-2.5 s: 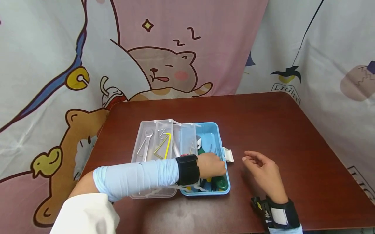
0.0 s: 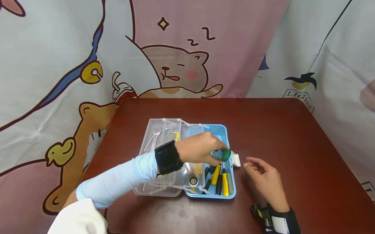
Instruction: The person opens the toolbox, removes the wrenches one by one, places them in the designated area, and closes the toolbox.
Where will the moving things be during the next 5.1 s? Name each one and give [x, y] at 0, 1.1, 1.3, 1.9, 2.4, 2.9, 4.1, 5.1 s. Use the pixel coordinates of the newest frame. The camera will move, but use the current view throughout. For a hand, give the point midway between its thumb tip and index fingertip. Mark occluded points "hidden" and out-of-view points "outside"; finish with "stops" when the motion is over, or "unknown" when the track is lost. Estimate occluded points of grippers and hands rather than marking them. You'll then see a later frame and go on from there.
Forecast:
green-handled adjustable wrench: [218, 155] [220, 159] [219, 159] [221, 161] [221, 159] [220, 154] [231, 156] [238, 160]
left hand: [225, 161] [226, 164] [225, 163] [226, 167] [224, 162] [218, 162] [234, 163] [216, 161]
right hand: [247, 162] [247, 163] [246, 163] [245, 166] [246, 165] [246, 164] [225, 168] [228, 170]

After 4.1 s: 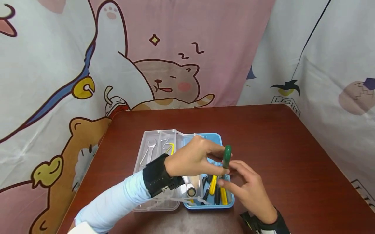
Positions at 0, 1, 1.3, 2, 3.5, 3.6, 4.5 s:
green-handled adjustable wrench: [226, 162] [232, 167] [240, 162] [259, 156] [268, 152] [269, 152] [270, 156]
left hand: [229, 170] [211, 169] [195, 166] [173, 162] [144, 158] stops
right hand: [221, 175] [223, 176] [230, 173] [248, 167] [268, 159] [269, 159] [269, 162]

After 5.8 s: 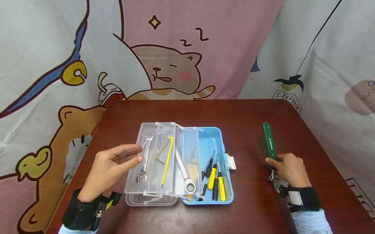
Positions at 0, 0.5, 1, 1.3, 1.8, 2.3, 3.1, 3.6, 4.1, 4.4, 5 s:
left hand: [138, 155] [137, 155] [136, 156] [136, 156] [134, 156] [135, 158] [138, 159] [146, 157] [154, 157] [170, 163] [189, 177]
right hand: [272, 163] [275, 164] [275, 164] [274, 165] [273, 164] [274, 162] [249, 158] [253, 158] stops

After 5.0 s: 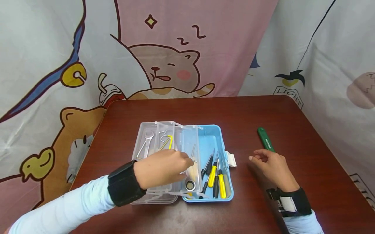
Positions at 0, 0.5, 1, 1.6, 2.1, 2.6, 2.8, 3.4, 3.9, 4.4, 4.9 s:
silver ratcheting ring wrench: [182, 166] [182, 166] [182, 166] [182, 166] [183, 165] [184, 165] [184, 165] [187, 164] [190, 161] [192, 154] [194, 145]
left hand: [188, 175] [190, 175] [190, 177] [186, 173] [187, 177] [189, 175] [188, 174] [191, 172] [194, 165] [199, 159] [197, 147]

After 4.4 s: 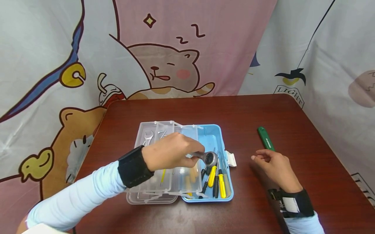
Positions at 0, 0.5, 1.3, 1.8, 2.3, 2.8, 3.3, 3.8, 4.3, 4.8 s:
silver ratcheting ring wrench: [191, 154] [193, 146] [199, 146] [206, 149] [211, 151] [214, 153] [217, 154] [217, 155] [214, 156] [222, 153]
left hand: [198, 159] [196, 147] [200, 143] [207, 144] [212, 147] [215, 148] [218, 149] [218, 148] [214, 149] [186, 154]
right hand: [255, 157] [254, 156] [252, 155] [241, 156] [230, 159] [220, 162] [215, 169] [213, 172] [212, 174] [218, 171]

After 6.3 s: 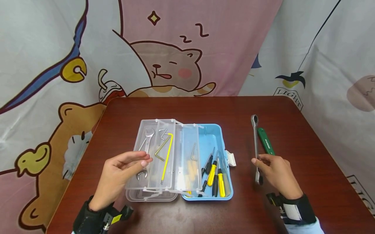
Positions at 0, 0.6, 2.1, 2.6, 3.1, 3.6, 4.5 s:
right hand: [256, 161] [254, 166] [256, 167] [255, 166] [254, 164] [245, 160] [235, 163]

